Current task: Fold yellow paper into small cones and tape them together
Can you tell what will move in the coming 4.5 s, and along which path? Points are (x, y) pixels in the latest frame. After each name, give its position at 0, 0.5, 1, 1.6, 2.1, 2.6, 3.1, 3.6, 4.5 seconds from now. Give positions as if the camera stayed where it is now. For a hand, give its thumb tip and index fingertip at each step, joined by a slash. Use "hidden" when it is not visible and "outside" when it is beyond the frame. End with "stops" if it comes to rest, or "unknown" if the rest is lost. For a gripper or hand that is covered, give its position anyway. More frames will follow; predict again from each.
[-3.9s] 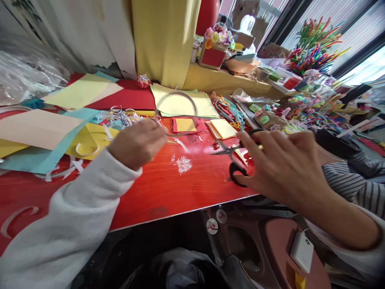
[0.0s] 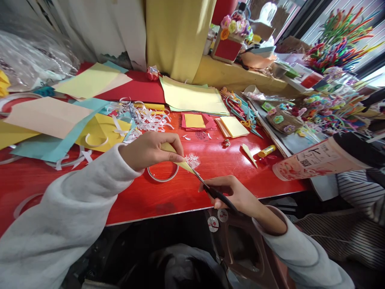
black-handled scissors: (208, 187) (208, 189) (216, 194) (246, 160) (252, 167) (252, 167) (252, 167) (252, 167) (246, 170)
yellow paper cone: (179, 159) (179, 160) (181, 165) (187, 136) (188, 132) (174, 135) (174, 135) (221, 169) (221, 169)
left hand: (184, 159)/(180, 158) (183, 160)/(180, 158) (181, 158)/(177, 157) (176, 137)/(184, 133) (178, 132)/(179, 119) (179, 138)/(174, 139) (175, 131)/(169, 146) (186, 144)/(177, 151) (212, 155)/(206, 155)
right hand: (210, 206)/(200, 194) (206, 208)/(203, 199) (216, 209)/(213, 202) (242, 165)/(241, 157) (189, 122)/(179, 118) (175, 139)/(165, 147) (175, 147)/(173, 157) (240, 174)/(231, 187) (251, 177)/(247, 170)

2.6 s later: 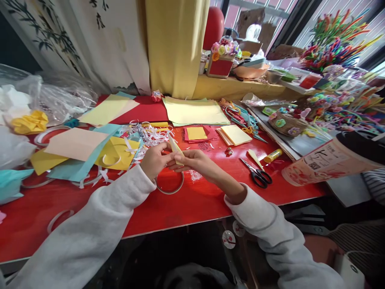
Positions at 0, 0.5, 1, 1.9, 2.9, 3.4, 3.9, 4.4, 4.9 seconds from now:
black-handled scissors: (257, 173) (257, 173) (257, 173) (251, 177) (229, 179) (231, 175) (231, 179) (270, 179) (265, 187)
yellow paper cone: (176, 150) (176, 150) (221, 176) stops
left hand: (181, 153)/(177, 153) (177, 146)/(173, 159) (189, 157)/(182, 163) (214, 165)/(209, 165) (208, 154)/(208, 153) (214, 177)/(217, 175) (216, 170)/(217, 174) (151, 132)/(155, 130) (155, 149)/(157, 145)
right hand: (177, 154)/(170, 161) (178, 161)/(177, 170) (243, 182)/(235, 196) (257, 184)/(253, 177) (231, 197)/(232, 157) (234, 189)/(240, 154) (234, 192)/(243, 160) (267, 187)/(281, 176) (267, 195)/(278, 183)

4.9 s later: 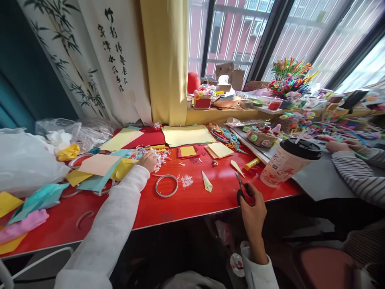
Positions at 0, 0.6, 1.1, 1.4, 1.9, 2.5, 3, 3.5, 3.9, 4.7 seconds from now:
black-handled scissors: (243, 189) (242, 195) (238, 194) (247, 184) (234, 176) stops
pink paper square: hidden hidden hidden hidden hidden (218, 152) (222, 147) (212, 134) (197, 114) (185, 129)
small stack of pale yellow paper squares: (220, 150) (220, 150) (220, 150) (220, 150) (222, 148) (220, 144) (220, 139) (224, 136) (215, 148) (216, 148)
left hand: (156, 165)/(158, 162) (152, 160)/(152, 164) (147, 149)/(148, 147) (193, 140)/(192, 140) (221, 157)/(215, 153) (217, 148)/(216, 147) (220, 156)/(218, 153) unknown
right hand: (241, 193)/(249, 183) (241, 201)/(247, 188) (239, 198)/(242, 186) (246, 191)/(248, 178) (237, 177)/(235, 176) (225, 149)/(220, 149) (227, 142)/(224, 145) (230, 139)/(224, 133) (215, 153)/(213, 150) (189, 137)/(184, 137)

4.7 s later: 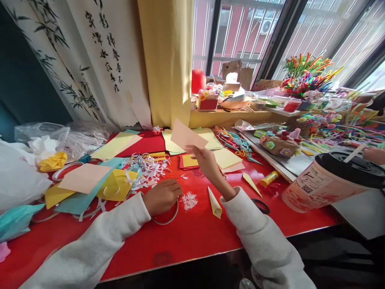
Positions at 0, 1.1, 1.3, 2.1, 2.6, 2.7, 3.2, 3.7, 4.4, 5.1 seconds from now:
yellow paper cone: (215, 204) (215, 204) (215, 205) (172, 170) (165, 175) (166, 174) (171, 170) (173, 170) (167, 177) (259, 190)
pink paper square: (188, 137) (164, 183) (168, 195) (173, 198) stops
left hand: (177, 192)/(181, 195) (157, 170)/(154, 168) (163, 179)/(162, 177) (176, 178)/(175, 181) (171, 174)/(169, 181) (170, 173)/(168, 181) (168, 177)/(172, 174) (168, 177)/(171, 177) (144, 161)/(146, 162) (144, 163)/(142, 157)
right hand: (192, 146)/(186, 147) (191, 169)/(195, 173) (208, 194)/(214, 190) (176, 169)/(178, 172) (171, 185)/(171, 190) (170, 185)/(170, 190) (173, 176)/(172, 182) (173, 178)/(170, 181) (174, 185)/(177, 189) (269, 204)/(269, 210)

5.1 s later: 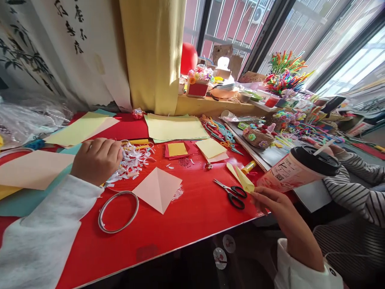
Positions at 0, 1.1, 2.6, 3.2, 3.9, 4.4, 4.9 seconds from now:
yellow paper cone: (244, 181) (218, 172) (227, 174) (221, 174) stops
yellow paper cone: (232, 170) (232, 170) hidden (232, 168) (189, 173) (152, 173) (163, 178)
left hand: (122, 152)/(120, 145) (134, 162)/(135, 158) (134, 162)/(135, 159) (134, 162)/(132, 158) (167, 178)/(167, 170) (159, 174)/(164, 164) (161, 177)/(170, 174)
right hand: (251, 192)/(250, 197) (220, 177)/(221, 175) (230, 171)/(227, 170) (236, 171)/(237, 166) (197, 181)/(193, 174) (172, 181)/(170, 187) (178, 173)/(176, 176)

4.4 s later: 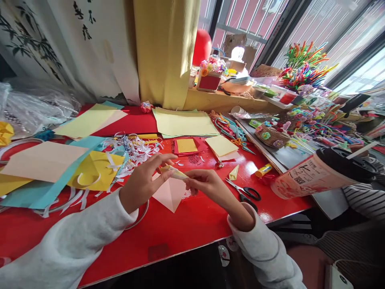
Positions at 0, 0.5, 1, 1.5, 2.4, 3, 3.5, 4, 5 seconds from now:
yellow paper cone: (175, 173) (182, 177) (185, 175) (185, 164) (185, 169) (181, 169) (181, 167) (181, 165) (184, 170)
left hand: (173, 171)/(177, 161) (175, 174)/(183, 171) (180, 177)/(184, 169) (178, 177)/(179, 171) (176, 180)/(181, 176) (178, 177)/(175, 170) (176, 176)/(171, 174) (177, 181)/(183, 175) (178, 180)/(181, 180)
right hand: (186, 179)/(183, 185) (193, 171)/(190, 174) (194, 168)/(190, 166) (185, 178)/(180, 180) (184, 180)/(182, 184) (184, 179)/(181, 188) (185, 184)/(180, 188) (187, 178)/(183, 184) (185, 184)/(178, 184)

